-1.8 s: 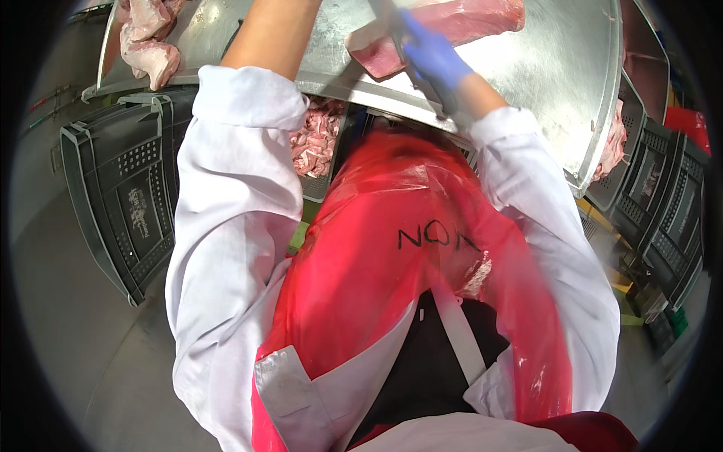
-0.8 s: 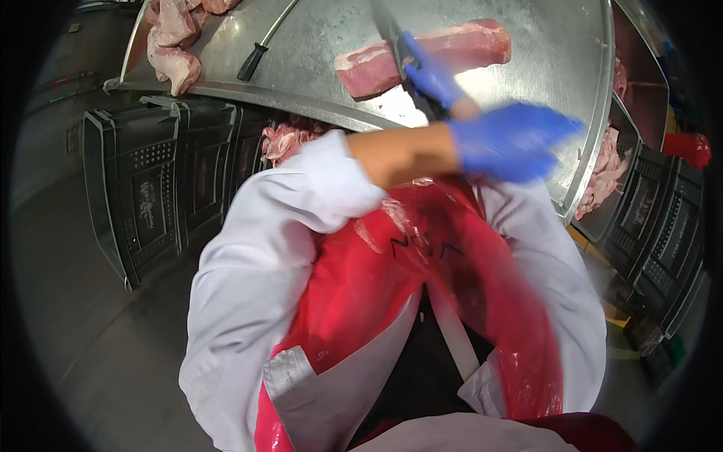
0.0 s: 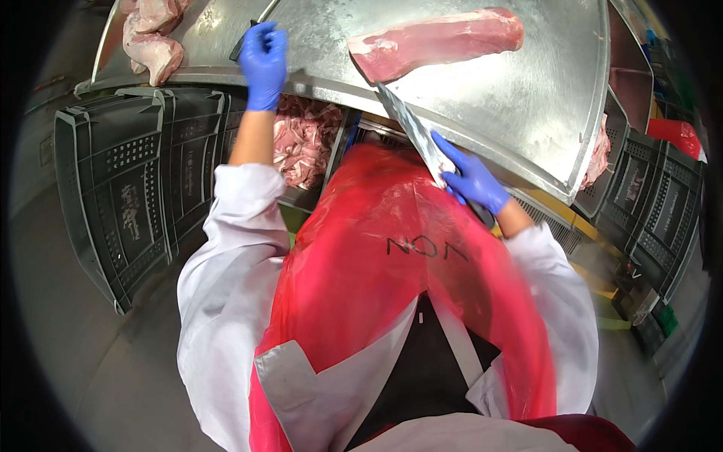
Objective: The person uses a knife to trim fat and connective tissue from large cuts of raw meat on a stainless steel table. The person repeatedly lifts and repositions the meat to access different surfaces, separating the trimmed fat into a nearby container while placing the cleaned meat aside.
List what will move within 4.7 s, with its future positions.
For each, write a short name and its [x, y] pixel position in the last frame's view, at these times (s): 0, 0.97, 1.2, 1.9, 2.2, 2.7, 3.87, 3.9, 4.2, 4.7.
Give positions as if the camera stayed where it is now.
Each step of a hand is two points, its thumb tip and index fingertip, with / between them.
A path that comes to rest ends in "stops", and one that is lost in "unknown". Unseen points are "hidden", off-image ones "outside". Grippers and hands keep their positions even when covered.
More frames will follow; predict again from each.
large black-handled butcher knife: [429, 153] [418, 105] [382, 77] [527, 46] [519, 34] [507, 117] [492, 43] [491, 55] [490, 43] [505, 29]
trimmed pink pork loin: [436, 43] [436, 43] [436, 43] [436, 43] [438, 43] [446, 59] [441, 66] [438, 65] [447, 64] [443, 60]
long pale strip of fat: hidden hidden hidden hidden hidden hidden [442, 46] [439, 45] [449, 48] [431, 58]
left hand: [293, 32]/[285, 21] [347, 29]/[348, 31] [353, 30]/[354, 33] [280, 82]/[267, 76] [389, 56]/[373, 32] [416, 75]/[400, 62] [469, 1]/[467, 5] outside/[464, 3] outside/[473, 1] [456, 17]/[445, 21]
right hand: [449, 167]/[442, 127] [419, 119]/[423, 83] [387, 90]/[393, 58] [517, 42]/[528, 29] [521, 44]/[529, 22] [516, 129]/[520, 99] [493, 41]/[495, 21] [493, 50]/[495, 28] [488, 51]/[491, 29] [502, 43]/[515, 23]

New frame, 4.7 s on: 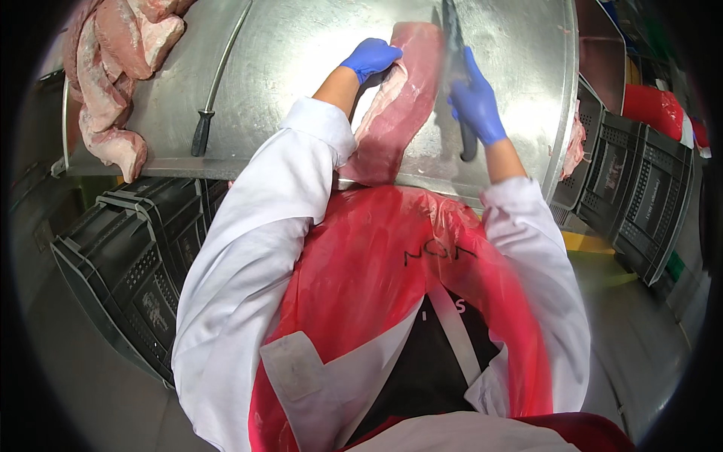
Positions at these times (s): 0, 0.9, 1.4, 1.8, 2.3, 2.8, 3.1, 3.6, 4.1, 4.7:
large black-handled butcher knife: [458, 66] [432, 114] [426, 130] [407, 139] [385, 177] [312, 172] [473, 98] [467, 73] [467, 63] [451, 59]
trimmed pink pork loin: [398, 104] [397, 105] [407, 109] [407, 109] [407, 109] [407, 109] [414, 104] [413, 89] [411, 87] [391, 98]
long pale strip of fat: [386, 90] [369, 81] [376, 77] [364, 71] [294, 128] [539, 98] [557, 171] stops
left hand: [404, 55]/[393, 60] [405, 30]/[398, 36] [395, 27]/[391, 39] [347, 28]/[347, 41] [206, 41]/[203, 78] [643, 207]/[641, 199] [430, 50]/[415, 37] [419, 56]/[402, 47] [432, 48]/[419, 41] [416, 38]/[406, 32]
right hand: [455, 86]/[468, 54] [433, 110]/[420, 83] [425, 130]/[408, 95] [410, 141]/[385, 109] [408, 177]/[375, 150] [370, 189]/[341, 153] [469, 113]/[474, 83] [460, 89]/[476, 64] [460, 75]/[479, 51] [452, 60]/[468, 31]

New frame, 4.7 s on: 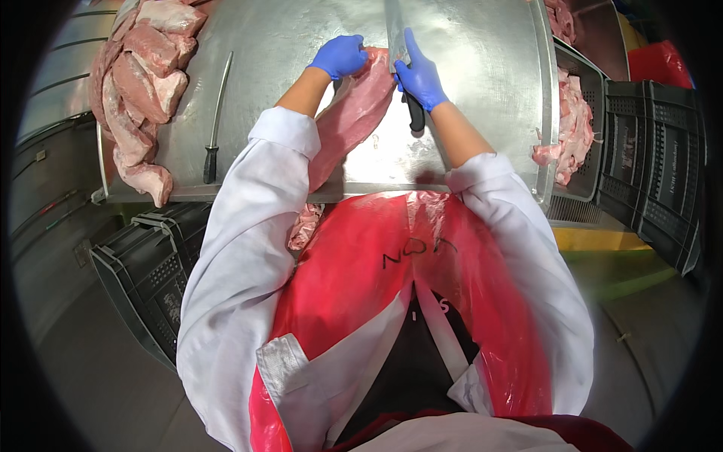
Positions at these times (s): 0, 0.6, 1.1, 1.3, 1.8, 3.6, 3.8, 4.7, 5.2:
large black-handled butcher knife: [401, 62] [455, 141] [394, 71] [379, 103] [381, 122] [299, 218] [322, 169] [419, 184] [544, 144]
trimmed pink pork loin: [354, 113] [356, 111] [354, 112] [348, 117] [340, 123] [340, 123] [340, 123] [340, 123] [368, 93]
long pink strip of meat and fat: hidden hidden hidden hidden [356, 56] [155, 233] [209, 258] hidden hidden
left hand: [365, 53]/[359, 49] [350, 53]/[338, 57] [360, 54]/[361, 57] [362, 52]/[360, 59] [355, 51]/[358, 50] [95, 327]/[85, 302] [151, 299]/[146, 293] [268, 116]/[274, 106] [413, 52]/[389, 17]
right hand: [401, 64]/[411, 31] [465, 169]/[460, 127] [393, 79]/[402, 49] [384, 107]/[386, 77] [380, 112]/[376, 81] [315, 218]/[289, 202] [333, 181]/[315, 151] [435, 203]/[433, 169] [540, 188]/[562, 164]

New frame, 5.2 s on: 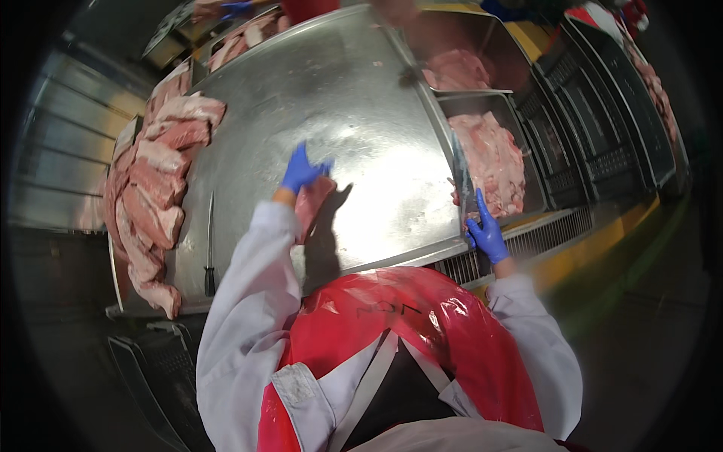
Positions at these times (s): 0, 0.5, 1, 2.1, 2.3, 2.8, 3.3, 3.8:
large black-handled butcher knife: [464, 190] [513, 228] [533, 244] [548, 222] [547, 217] [457, 187] [345, 180] [346, 182]
trimmed pink pork loin: [313, 203] [381, 155] [489, 46] hidden hidden hidden hidden hidden
black-handled honing steel: [210, 243] [210, 243] [210, 243] [210, 243] [210, 243] [219, 242] [218, 256] [174, 248]
long pale strip of fat: [461, 197] [461, 197] [481, 188] hidden hidden hidden hidden hidden
left hand: [337, 164]/[318, 142] [364, 130]/[368, 126] [475, 200]/[476, 191] [516, 143]/[518, 134] [518, 154]/[526, 132] [233, 253]/[218, 251] [233, 277]/[230, 277] [194, 244]/[183, 248]
right hand: [477, 228]/[488, 197] [507, 255]/[521, 233] [523, 268]/[539, 251] [536, 241]/[555, 225] [532, 233]/[552, 218] [449, 195]/[460, 166] [351, 199]/[349, 172] [346, 200]/[351, 173]

